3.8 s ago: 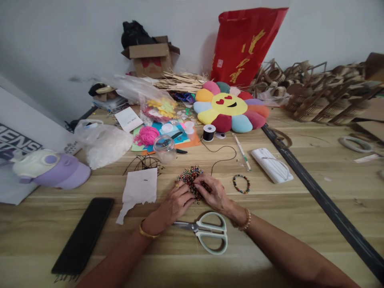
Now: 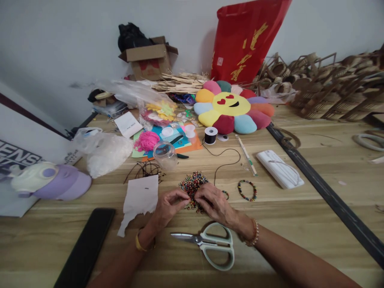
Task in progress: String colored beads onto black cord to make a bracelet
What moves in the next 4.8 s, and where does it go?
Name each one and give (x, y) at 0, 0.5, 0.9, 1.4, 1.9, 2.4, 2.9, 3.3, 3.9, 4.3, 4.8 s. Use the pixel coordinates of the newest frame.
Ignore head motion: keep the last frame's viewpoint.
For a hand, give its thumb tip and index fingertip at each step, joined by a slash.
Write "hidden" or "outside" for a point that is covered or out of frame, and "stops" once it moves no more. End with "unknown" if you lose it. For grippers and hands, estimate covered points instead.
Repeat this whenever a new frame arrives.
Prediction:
left hand: (190, 202)/(188, 201) (191, 202)/(189, 201) (191, 203)/(189, 202) (191, 203)/(190, 202) (191, 205)/(191, 203) (191, 203)/(190, 206) (192, 204)/(190, 207) (191, 203)/(190, 207) (173, 197)/(174, 193) (174, 198)/(176, 198) (177, 198)/(180, 200)
right hand: (198, 200)/(196, 203) (196, 200)/(196, 203) (196, 200)/(195, 204) (196, 201)/(195, 204) (194, 205)/(193, 205) (194, 206)/(192, 205) (195, 213)/(202, 212) (195, 205)/(194, 207) (197, 201)/(196, 205) stops

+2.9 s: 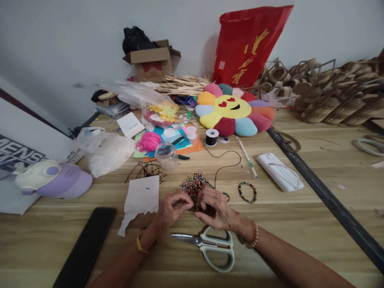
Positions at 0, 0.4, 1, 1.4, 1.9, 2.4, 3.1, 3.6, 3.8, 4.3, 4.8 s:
left hand: (193, 204)/(191, 208) (192, 203)/(190, 207) (174, 197)/(175, 194) (174, 198)/(177, 198) (177, 199)/(181, 200) (183, 200)/(188, 201) (179, 204)/(180, 209) (178, 209)/(179, 212) (178, 207)/(180, 211) (178, 204)/(182, 208) (182, 202)/(184, 203)
right hand: (196, 214)/(203, 213) (196, 206)/(195, 207) (197, 202)/(196, 205) (197, 202)/(196, 205) (197, 202)/(196, 205) (197, 200)/(194, 201) (198, 200)/(196, 203) stops

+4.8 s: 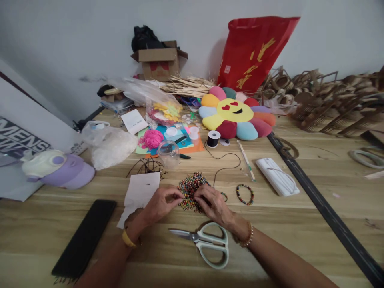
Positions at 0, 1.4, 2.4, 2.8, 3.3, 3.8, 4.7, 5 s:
left hand: (182, 199)/(183, 200) (186, 205)/(186, 203) stops
right hand: (197, 198)/(195, 201) (193, 202)/(192, 207) (193, 202)/(191, 207) (192, 202)/(192, 207) stops

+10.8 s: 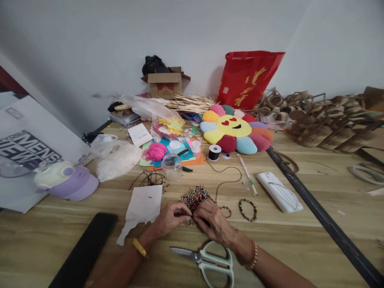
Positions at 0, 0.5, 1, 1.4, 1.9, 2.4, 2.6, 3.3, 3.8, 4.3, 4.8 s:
left hand: (192, 220)/(190, 218) (193, 220)/(191, 219) (193, 220)/(190, 218) (192, 221)/(188, 217) (192, 220)/(189, 220) (191, 220)/(190, 222) (191, 218)/(189, 220) (191, 216)/(188, 218) (185, 208)/(186, 210) (185, 209)/(187, 213) (190, 212)/(188, 212)
right hand: (195, 218)/(194, 222) (196, 217)/(194, 221) (195, 217)/(194, 222) (194, 218)/(194, 221) (193, 221)/(195, 222) (194, 222)/(193, 223) (196, 228)/(197, 226) (195, 217)/(194, 220) (197, 212)/(196, 215) stops

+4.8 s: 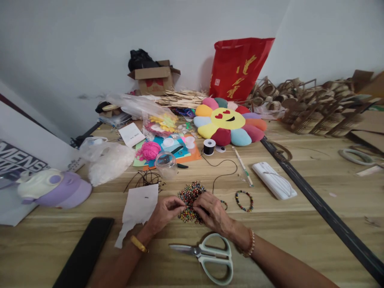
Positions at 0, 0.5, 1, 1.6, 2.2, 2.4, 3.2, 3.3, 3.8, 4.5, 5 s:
right hand: (194, 208)/(194, 211) (194, 208)/(194, 212) (193, 210)/(192, 213) (193, 210)/(193, 214) (193, 210)/(192, 215) (192, 211)/(192, 215) (191, 215)/(193, 216) (191, 215)/(192, 215) (191, 214)/(191, 217) (190, 217)/(189, 215) (191, 222)/(198, 221)

